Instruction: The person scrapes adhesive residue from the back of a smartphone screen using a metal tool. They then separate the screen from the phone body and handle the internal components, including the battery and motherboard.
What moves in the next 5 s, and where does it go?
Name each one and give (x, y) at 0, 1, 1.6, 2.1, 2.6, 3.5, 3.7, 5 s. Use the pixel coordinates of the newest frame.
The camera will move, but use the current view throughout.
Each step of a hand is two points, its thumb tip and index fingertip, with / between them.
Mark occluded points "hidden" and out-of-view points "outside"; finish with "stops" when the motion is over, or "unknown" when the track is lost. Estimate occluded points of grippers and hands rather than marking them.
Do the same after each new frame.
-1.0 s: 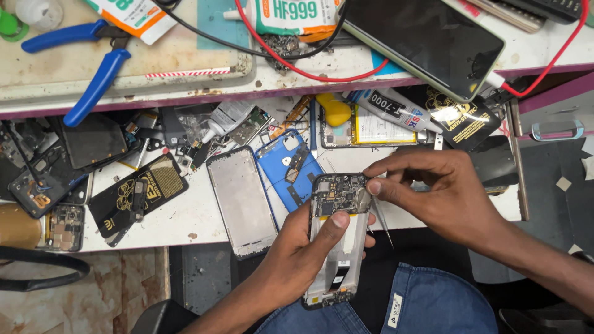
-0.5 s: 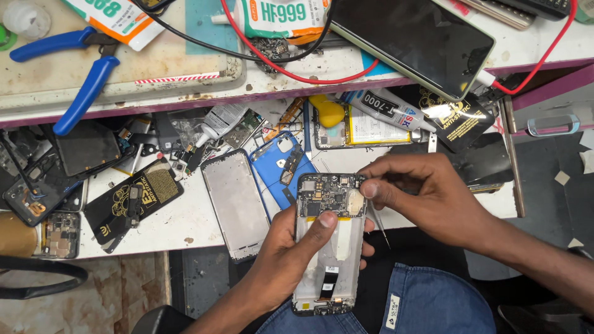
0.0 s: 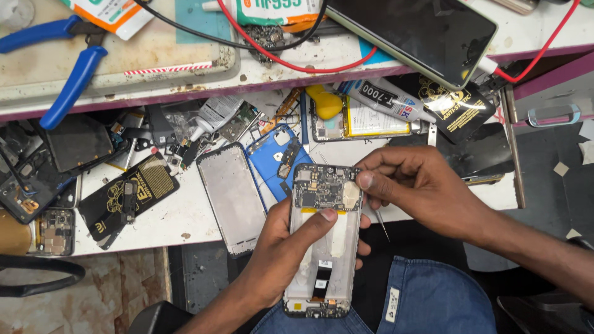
opened smartphone body with exposed motherboard: (323, 239) (300, 228) (289, 225) (317, 242) (323, 243) (323, 249) (322, 250) (255, 197)
left hand: (331, 209)/(351, 201) (306, 191)/(322, 189) (291, 185)/(309, 183) (329, 209)/(343, 200) (317, 204)/(344, 203) (317, 217)/(342, 211) (312, 215)/(342, 205) (236, 164)/(264, 161)
right hand: (363, 180)/(353, 185) (376, 162)/(375, 158) (353, 186)/(359, 173) (352, 197)/(353, 201) (352, 199)/(362, 205) (356, 204)/(360, 210) (357, 205)/(358, 207) (344, 181)/(340, 170)

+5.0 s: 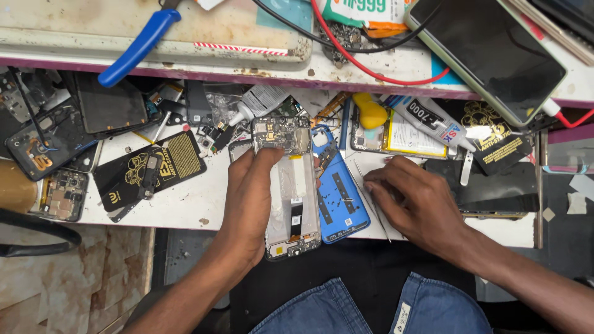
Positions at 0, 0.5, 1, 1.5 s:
opened smartphone body with exposed motherboard: (288, 188) (292, 207) (245, 228) (248, 233)
left hand: (277, 151)/(302, 154) (290, 167)/(314, 175) (240, 190)/(266, 192) (245, 192)/(270, 198)
right hand: (374, 189)/(371, 178) (361, 173)/(360, 165) (350, 130)/(337, 121) (342, 146)/(324, 129)

